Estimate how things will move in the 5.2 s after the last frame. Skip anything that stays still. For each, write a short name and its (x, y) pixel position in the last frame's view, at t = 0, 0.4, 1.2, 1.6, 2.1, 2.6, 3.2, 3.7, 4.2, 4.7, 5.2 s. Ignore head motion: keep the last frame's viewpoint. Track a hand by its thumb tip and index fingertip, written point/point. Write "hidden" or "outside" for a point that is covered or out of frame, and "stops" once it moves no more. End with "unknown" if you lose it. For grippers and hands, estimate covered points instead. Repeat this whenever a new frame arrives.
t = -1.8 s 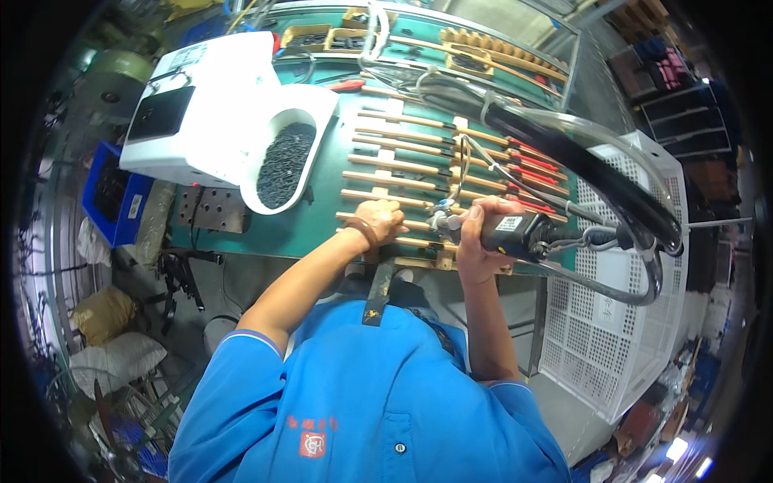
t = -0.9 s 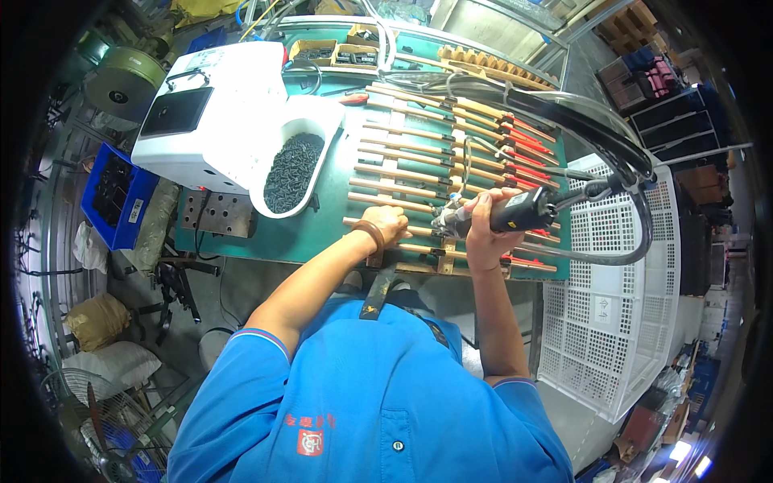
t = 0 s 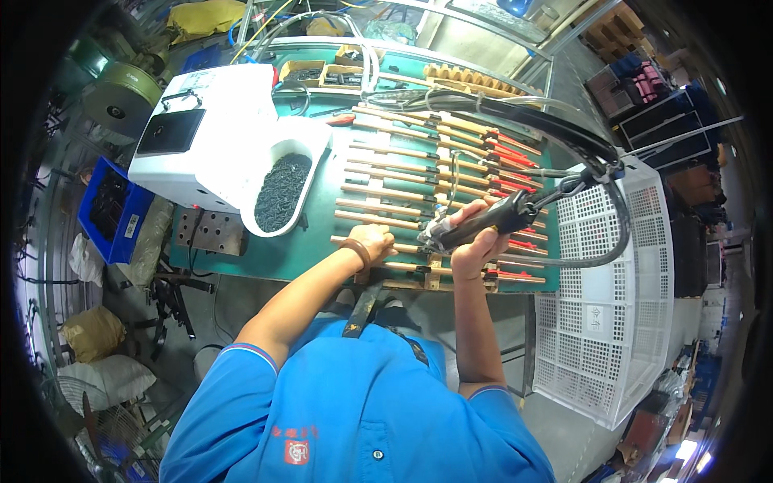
black electric screwdriver: (487, 221) (485, 222) (483, 224) (481, 215) (539, 203) (535, 214) (506, 234) (502, 236) (500, 238) (485, 247) (489, 226)
left hand: (395, 253)/(387, 246) (393, 252)/(386, 245) (395, 251)/(386, 246) (395, 253)/(387, 246) (391, 228)/(393, 221) (400, 268)/(398, 258) (414, 273)/(411, 264) (414, 272)/(412, 264) (413, 271)/(411, 263) (396, 271)/(391, 264) (396, 267)/(392, 259)
right hand: (493, 228)/(488, 197) (488, 221)/(490, 199) (453, 213)/(472, 203) (456, 207)/(475, 193) (528, 182)/(545, 164) (517, 194)/(536, 177) (482, 219)/(504, 206) (476, 222)/(502, 207) (474, 225)/(502, 209) (454, 236)/(472, 225) (471, 210)/(492, 193)

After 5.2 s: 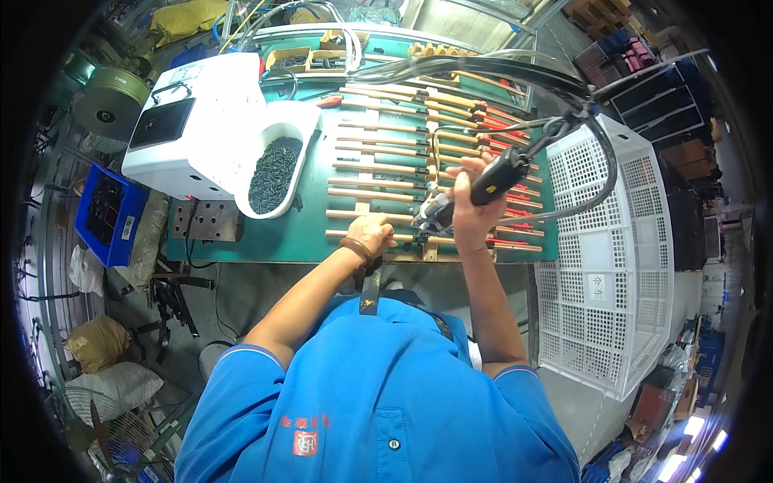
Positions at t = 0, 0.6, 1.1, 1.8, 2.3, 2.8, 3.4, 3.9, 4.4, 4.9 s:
black electric screwdriver: (481, 188) (524, 139) (545, 115) (531, 49) (491, 8) (494, 10) (485, 21) stops
left hand: (392, 243)/(388, 235) (346, 230)/(352, 224) (343, 222)/(348, 216) (356, 262)/(354, 252) (383, 291)/(381, 282) (383, 268)/(376, 257) (274, 166)/(245, 172) (455, 257)/(456, 263) (436, 227)/(434, 223) (445, 214)/(446, 211)
right hand: (462, 175)/(482, 157) (545, 138)/(540, 103) (562, 121)/(545, 89) (505, 42)/(515, 32) (473, 6)/(485, 9) (475, 7)/(482, 11) (505, 79)/(517, 64) (478, 237)/(475, 221) (499, 164)/(498, 153) (456, 130)/(456, 105)

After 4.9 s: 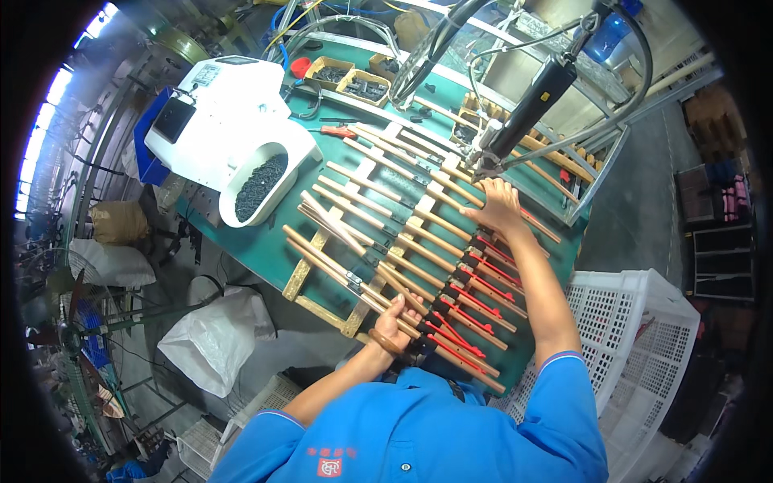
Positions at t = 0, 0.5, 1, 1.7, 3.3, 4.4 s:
bunch of copper-coloured tubes with red and black fittings: (417, 248) (415, 249) (410, 248) (412, 247) (619, 470) outside
left hand: (400, 296)/(406, 292) (421, 298)/(425, 296) (424, 285)/(428, 284) (426, 271)/(432, 265) (612, 472)/(615, 469) outside
right hand: (465, 213)/(481, 183) (465, 219)/(473, 205) (459, 239)/(457, 220) (439, 267)/(442, 233) (611, 475)/(616, 469) (612, 453)/(616, 451)

